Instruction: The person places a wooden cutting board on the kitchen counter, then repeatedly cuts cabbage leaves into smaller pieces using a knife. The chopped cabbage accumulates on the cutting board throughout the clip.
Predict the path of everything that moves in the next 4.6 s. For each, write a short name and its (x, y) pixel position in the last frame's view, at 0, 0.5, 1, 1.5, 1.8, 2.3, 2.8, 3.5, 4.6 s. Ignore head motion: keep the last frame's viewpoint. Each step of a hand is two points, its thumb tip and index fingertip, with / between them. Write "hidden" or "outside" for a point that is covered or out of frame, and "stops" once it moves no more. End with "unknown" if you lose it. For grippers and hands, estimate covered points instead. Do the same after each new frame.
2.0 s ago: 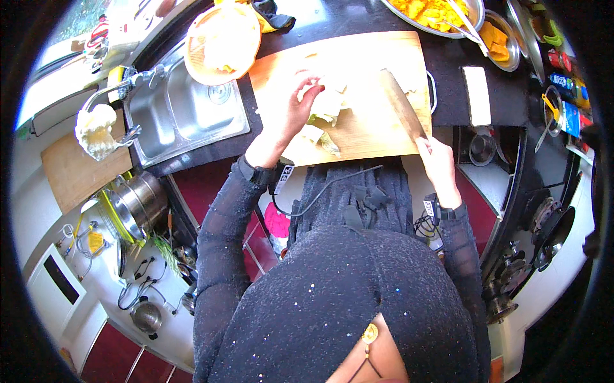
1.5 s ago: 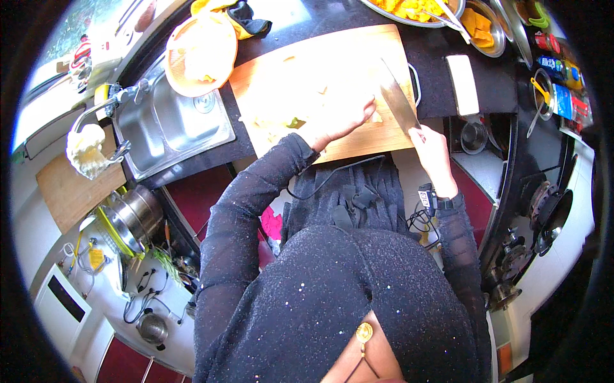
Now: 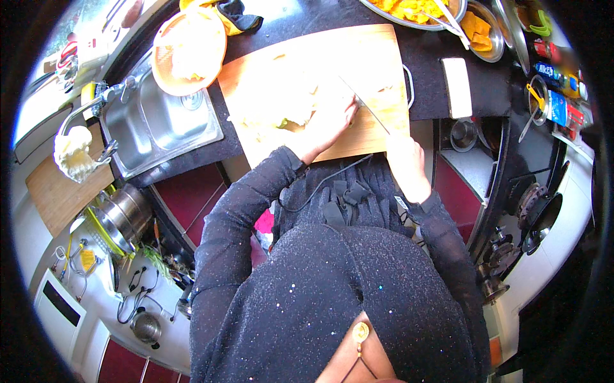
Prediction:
large kitchen knife: (372, 113) (369, 117) (376, 114) (367, 105) (382, 85) (378, 112) (380, 112) (393, 106) (388, 107)
pale cabbage leaf piece: (351, 105) (349, 113) (348, 117) (347, 109) (370, 90) hidden hidden hidden hidden
small pale cabbage leaf: hidden hidden hidden hidden hidden (272, 74) (264, 64) (362, 98) (351, 100)
left hand: (346, 97)/(352, 104) (350, 115)/(349, 110) (343, 122)/(347, 112) (352, 120)/(352, 115) (366, 103)/(368, 91) (267, 73)/(263, 59) (260, 57)/(260, 56) (350, 104)/(357, 94) (265, 49)/(265, 37)
right hand: (390, 137)/(389, 133) (387, 141)/(387, 135) (384, 137)/(384, 134) (378, 124)/(379, 118) (396, 108)/(398, 106) (395, 138)/(397, 135) (396, 141)/(396, 138) (403, 135)/(406, 136) (403, 139)/(404, 140)

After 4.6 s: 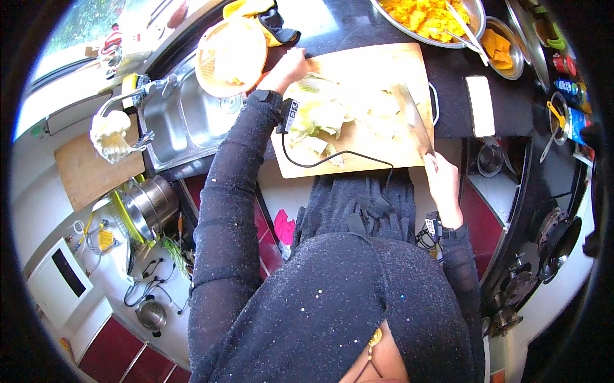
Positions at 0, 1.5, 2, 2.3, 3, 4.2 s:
large kitchen knife: (414, 124) (398, 137) (392, 144) (394, 138) (384, 144) (405, 145)
small pale cabbage leaf: (380, 115) (378, 125) (377, 127) (376, 128) (364, 121) (378, 124)
white cabbage leaf piece: (306, 65) (374, 120) (372, 122) (371, 123) (360, 117) (373, 121)
left hand: (302, 62)/(303, 51) (368, 139)/(373, 127) (370, 136)/(374, 126) (368, 138)/(374, 128) (353, 117)/(358, 108) (371, 133)/(374, 123)
right hand: (428, 155)/(429, 156) (413, 165)/(412, 159) (407, 176)/(407, 171) (407, 165)/(407, 157) (398, 174)/(398, 172) (420, 170)/(422, 165)

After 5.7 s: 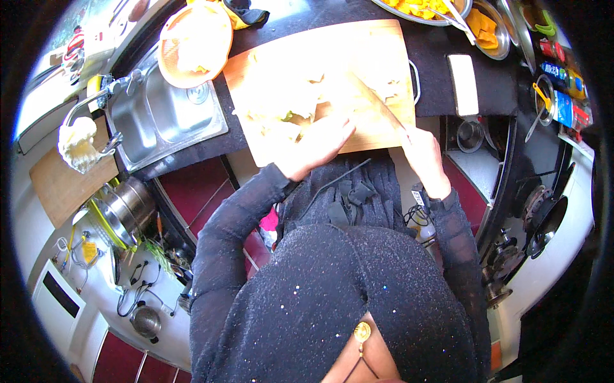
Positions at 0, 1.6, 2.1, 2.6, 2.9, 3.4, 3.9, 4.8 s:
large kitchen knife: (383, 107) (381, 98) (380, 100) (381, 102) (394, 100) (384, 109) (376, 89) (386, 99)
green cabbage leaf: hidden (298, 113) (297, 113) (289, 97) (352, 117) (353, 117) (353, 119) (359, 119)
left hand: (347, 129)/(350, 121) (280, 132)/(288, 122) (284, 99)/(285, 93) (275, 74)/(275, 67) (357, 91)/(350, 79) (352, 100)/(350, 83) (348, 101)/(351, 89) (356, 111)/(360, 101)
right hand: (402, 130)/(404, 131) (403, 126)/(405, 128) (397, 124)/(404, 129) (398, 125)/(402, 127) (408, 127)/(408, 126) (403, 138)/(400, 129) (389, 117)/(388, 116) (399, 128)/(400, 123)

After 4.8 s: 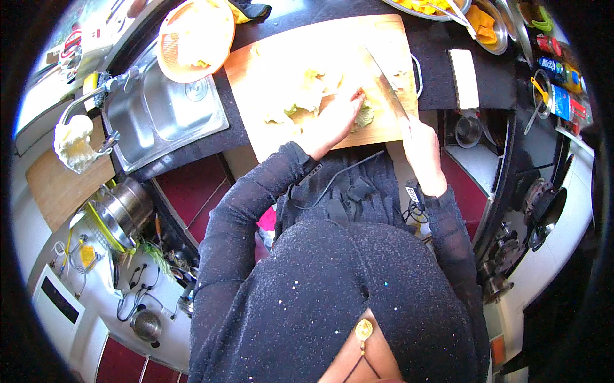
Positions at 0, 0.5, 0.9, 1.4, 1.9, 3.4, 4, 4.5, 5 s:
large kitchen knife: (389, 93) (383, 114) (391, 100) (386, 121) (390, 114) (387, 109) (391, 108) (391, 107) (385, 109)
green cabbage leaf: (362, 113) (363, 114) (364, 117) (364, 118) (356, 125) (309, 133) (318, 135) stops
large pale green cabbage leaf: hidden hidden hidden hidden hidden (278, 90) hidden hidden (263, 102)
left hand: (359, 105)/(362, 95) (357, 111)/(357, 104) (355, 121)/(363, 107) (357, 123)/(363, 112) (351, 125)/(355, 114) (300, 144)/(305, 137) (333, 79)/(335, 65) (335, 67)/(337, 59) (249, 74)/(232, 56)
right hand: (403, 121)/(403, 117) (404, 137)/(404, 136) (406, 131)/(407, 128) (408, 140)/(409, 142) (409, 140)/(410, 134) (407, 136)/(410, 136) (410, 137)/(410, 137) (409, 138)/(410, 139) (404, 138)/(403, 139)

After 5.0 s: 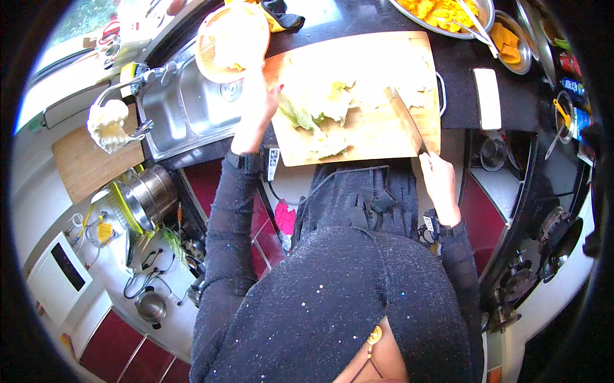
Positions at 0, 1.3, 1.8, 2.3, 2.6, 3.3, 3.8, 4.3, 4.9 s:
large kitchen knife: (409, 124) (421, 119) (418, 125) (413, 131) (402, 119) (396, 121) (396, 128) (389, 113) (420, 116)
large pale green cabbage leaf: (294, 108) (388, 101) (386, 109) (387, 110) (385, 109) (384, 111) (374, 112) (373, 108) (394, 117)
left hand: (281, 81)/(266, 62) (400, 95)/(401, 82) (378, 119)/(376, 103) (379, 116)/(376, 109) (379, 117)/(376, 110) (378, 116)/(376, 111) (368, 121)/(369, 112) (361, 117)/(369, 108) (379, 121)/(384, 110)
right hand: (424, 155)/(424, 155) (430, 146)/(433, 148) (434, 151)/(434, 149) (434, 156)/(436, 158) (422, 143)/(426, 148) (413, 144)/(417, 144) (415, 155)/(417, 156) (402, 139)/(408, 140) (431, 146)/(431, 146)

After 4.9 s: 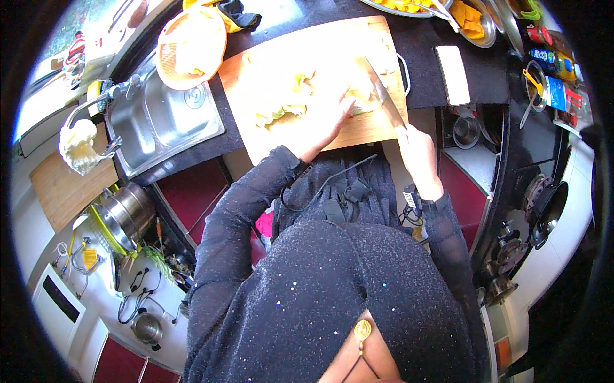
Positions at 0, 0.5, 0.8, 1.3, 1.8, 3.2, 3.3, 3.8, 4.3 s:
large kitchen knife: (386, 100) (366, 122) (370, 108) (359, 115) (374, 98) (369, 96) (371, 95) (370, 102) (368, 101)
large pale green cabbage leaf: (359, 103) (343, 109) (341, 109) (339, 107) (331, 122) (281, 137) (273, 135) stops
left hand: (345, 109)/(348, 98) (333, 110)/(333, 106) (331, 116)/(334, 107) (334, 105)/(331, 98) (330, 133)/(338, 127) (290, 139)/(290, 122) (288, 119)/(284, 100) (285, 101)/(285, 90) (289, 79)/(285, 68)
right hand: (400, 128)/(400, 128) (390, 144)/(393, 147) (387, 135)/(387, 134) (379, 140)/(382, 141) (390, 126)/(390, 124) (392, 122)/(397, 128) (393, 121)/(397, 128) (390, 130)/(391, 130) (388, 131)/(390, 129)

